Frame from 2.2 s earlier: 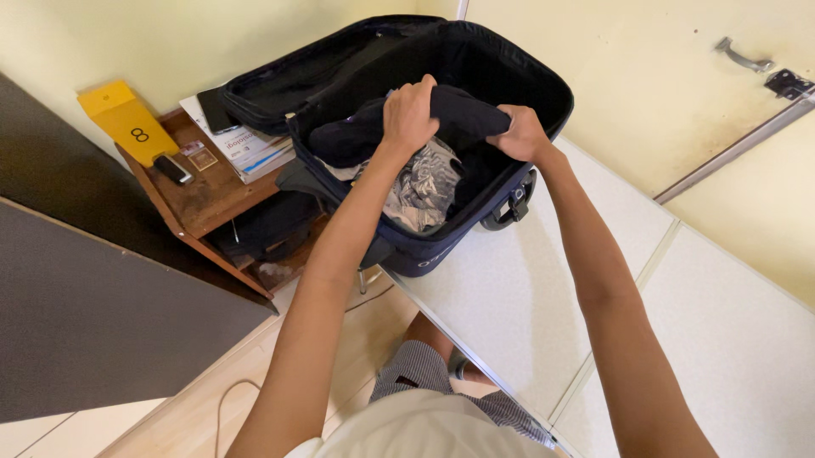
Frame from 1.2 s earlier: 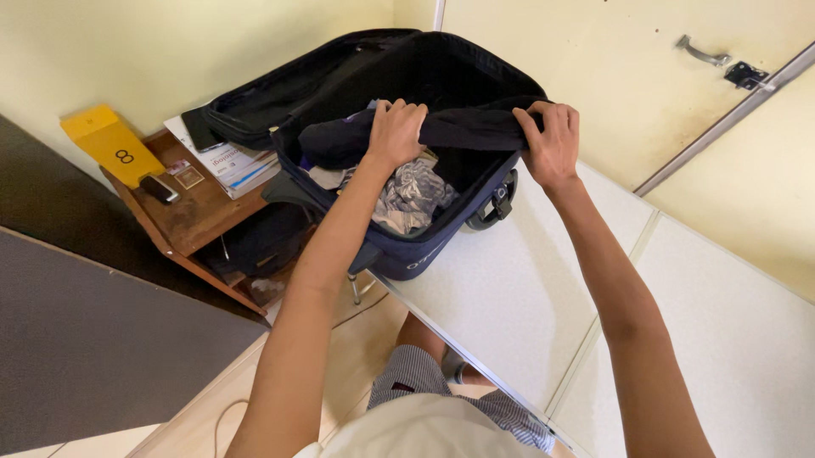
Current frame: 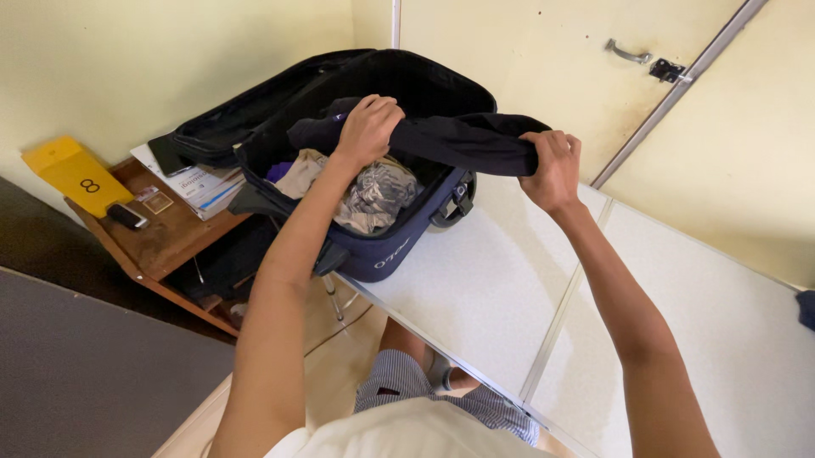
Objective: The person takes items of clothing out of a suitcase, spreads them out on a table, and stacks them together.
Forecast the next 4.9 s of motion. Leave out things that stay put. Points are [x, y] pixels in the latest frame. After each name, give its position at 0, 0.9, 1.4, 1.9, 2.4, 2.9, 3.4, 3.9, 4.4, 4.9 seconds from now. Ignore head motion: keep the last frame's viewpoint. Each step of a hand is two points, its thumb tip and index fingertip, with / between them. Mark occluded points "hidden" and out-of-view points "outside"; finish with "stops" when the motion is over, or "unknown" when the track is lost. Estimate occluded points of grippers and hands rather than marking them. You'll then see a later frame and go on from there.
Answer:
black garment: [458, 142] [529, 187] [539, 219] [541, 234] [560, 256] [598, 281] [672, 326] [721, 371] [729, 370] [768, 380]
left hand: [387, 126]/[400, 115] [427, 158]/[433, 141] [442, 146]/[468, 140] [438, 170]/[451, 158] [471, 206]/[467, 164] [505, 213]/[517, 185] [559, 234]/[584, 229] [612, 270]/[632, 261] [626, 264]/[650, 260] [674, 264]/[701, 263]
right hand: [523, 162]/[523, 137] [638, 242]/[638, 223] [616, 304]/[622, 281] [625, 321]/[629, 312] [656, 343]/[659, 352] [699, 375]/[700, 386] [796, 449]/[800, 404] outside outside outside

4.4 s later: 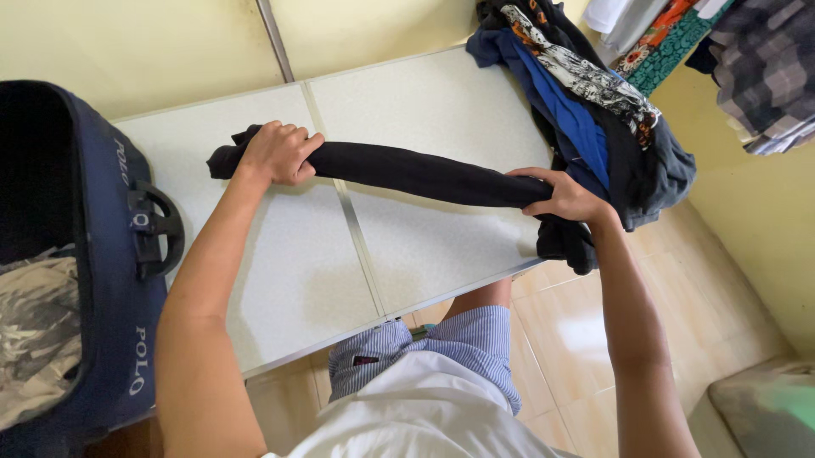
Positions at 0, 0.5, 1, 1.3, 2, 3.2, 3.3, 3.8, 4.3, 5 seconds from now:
black garment: [420, 174] [442, 158] [484, 135] [509, 104] [577, 48] [606, 22] [604, 22] [604, 23] [604, 1] [603, 4]
left hand: [303, 162]/[313, 142] [333, 126]/[346, 107] [395, 84]/[404, 75] [431, 36]/[431, 38] outside outside outside outside [652, 43]/[651, 28] [648, 43]/[647, 33]
right hand: [527, 215]/[509, 178] [537, 211]/[527, 171] [575, 195]/[573, 161] [592, 165]/[595, 131] [656, 106]/[659, 64] [656, 76]/[678, 45] [649, 77]/[676, 43] [643, 79]/[674, 44] [645, 82]/[681, 44] [648, 102]/[698, 61]

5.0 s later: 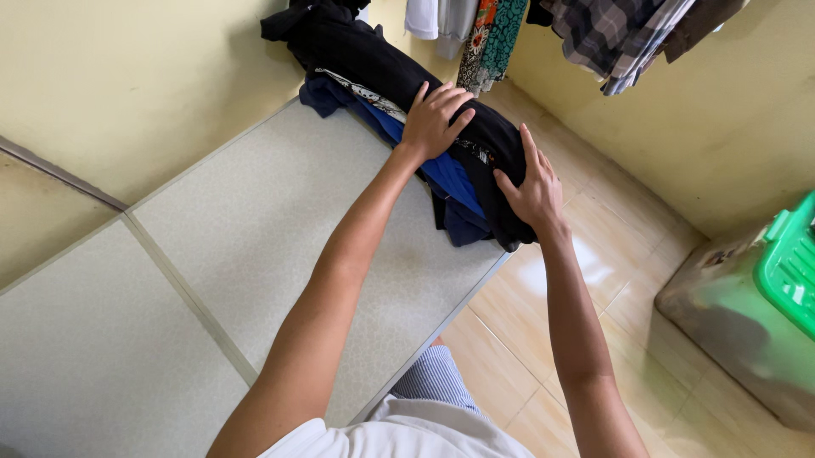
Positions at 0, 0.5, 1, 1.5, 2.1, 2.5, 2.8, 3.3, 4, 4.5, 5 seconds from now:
black garment: [410, 79] [410, 131] stops
left hand: [472, 113]/[468, 94] [476, 126]/[467, 91] [442, 175]/[427, 134] [389, 256]/[385, 225] [314, 326]/[302, 305] [264, 375]/[247, 354] [237, 422]/[215, 404] [246, 441]/[231, 427] [253, 437]/[233, 424] [256, 422]/[236, 411] [259, 417]/[239, 408]
right hand: [497, 176]/[527, 125] [500, 185]/[528, 135] [497, 183]/[523, 142] [448, 237]/[450, 220] [374, 304]/[369, 286] [374, 326]/[369, 309] [390, 352]/[383, 334] [348, 378]/[337, 361] [326, 375]/[309, 358] [326, 372]/[304, 358] [315, 360]/[292, 346]

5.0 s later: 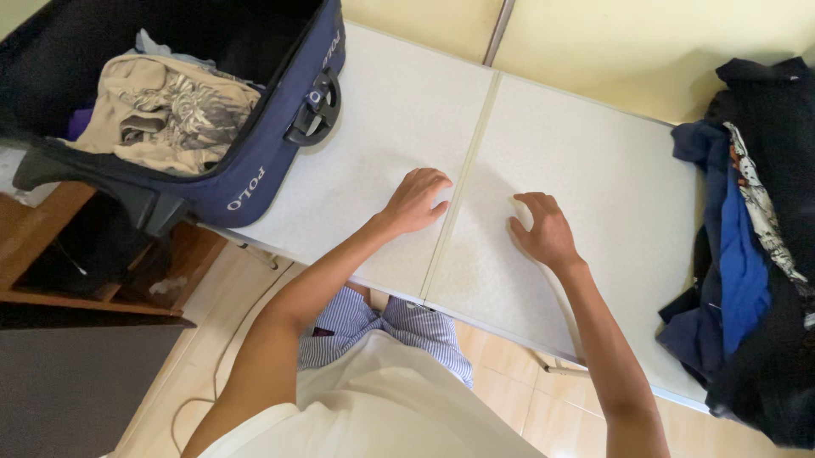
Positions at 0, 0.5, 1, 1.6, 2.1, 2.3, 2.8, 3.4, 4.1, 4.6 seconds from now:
beige printed T-shirt: [172, 112] [172, 112] [172, 112] [172, 112] [140, 91] [148, 91] [154, 84] [161, 51] [182, 77] [159, 55]
left hand: [446, 204]/[448, 186] [396, 198]/[394, 183] [321, 199]/[315, 181] [136, 144]/[119, 131] [79, 99]/[63, 91] [117, 109]/[74, 81] [115, 107]/[89, 88] [137, 105]/[93, 47] [129, 55]/[107, 39] [99, 5]/outside
right hand: [512, 221]/[516, 197] [468, 190]/[468, 173] [381, 174]/[377, 157] [217, 113]/[201, 91] [122, 82]/[140, 48] [135, 101]/[140, 48] [147, 70]/[140, 48] outside [169, 59]/[170, 21] [135, 60]/[124, 1]

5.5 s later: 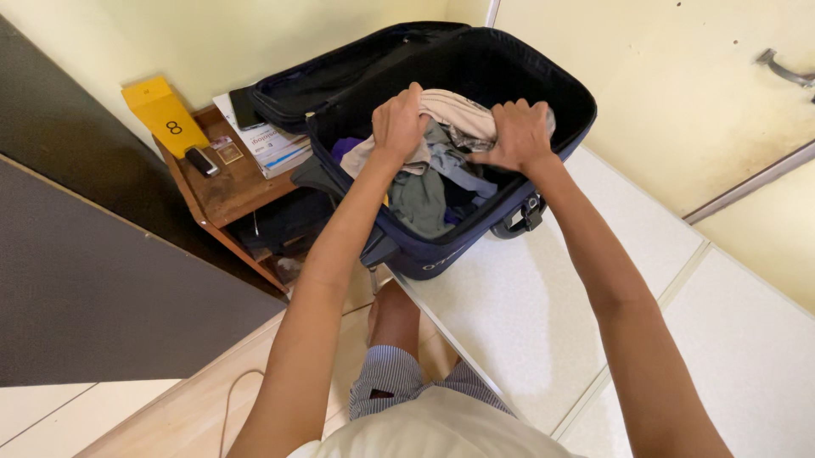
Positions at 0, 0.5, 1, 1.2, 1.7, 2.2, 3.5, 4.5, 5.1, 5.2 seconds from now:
beige printed T-shirt: [453, 114] [462, 123] [448, 127] [453, 125] [454, 133] [463, 132] [514, 155] [527, 193] [549, 223] [554, 232]
left hand: [428, 111]/[417, 95] [435, 113]/[427, 98] [408, 102]/[396, 91] [413, 102]/[399, 92] [424, 119]/[400, 109] [412, 128]/[408, 108] [434, 135]/[441, 126] [456, 174]/[449, 150] [472, 180]/[478, 159] [476, 183]/[483, 163]
right hand: [473, 160]/[499, 126] [486, 163]/[475, 140] [488, 197]/[480, 183] [493, 184]/[497, 176] [488, 182]/[489, 154] [520, 163]/[518, 141] [588, 193]/[616, 162] [608, 270]/[603, 248] [624, 309]/[613, 281] [634, 321]/[622, 291]

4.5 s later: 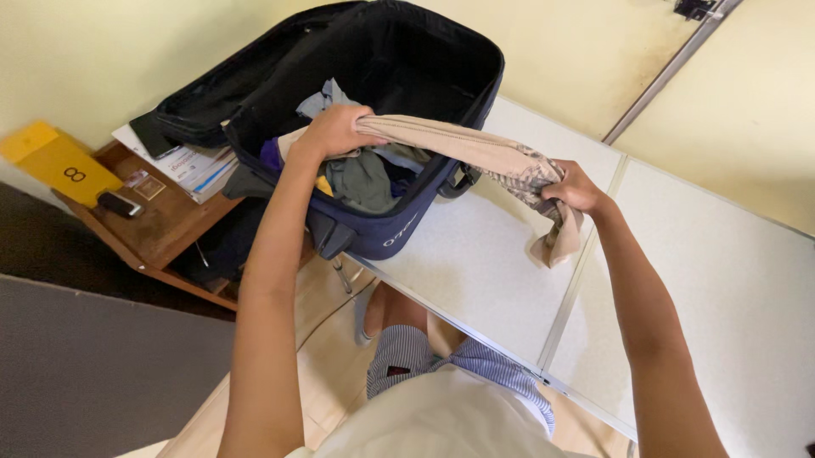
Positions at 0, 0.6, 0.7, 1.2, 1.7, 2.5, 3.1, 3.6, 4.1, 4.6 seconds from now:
beige printed T-shirt: [452, 142] [479, 164] [485, 170] [511, 204] [561, 231] [651, 283] [708, 326] [738, 352] [759, 358] [775, 360]
left hand: [384, 144]/[371, 123] [401, 144]/[400, 124] [405, 147]/[406, 126] [431, 159]/[433, 143] [482, 177]/[486, 149] [567, 221]/[573, 194] [620, 261]/[621, 241] [647, 304]/[642, 276] [685, 329]/[689, 294] outside
right hand: [540, 193]/[532, 176] [562, 222]/[548, 202] [572, 229]/[557, 208] [600, 299]/[587, 257] [645, 337]/[640, 295] [742, 400]/[750, 369] [809, 444]/outside outside outside outside

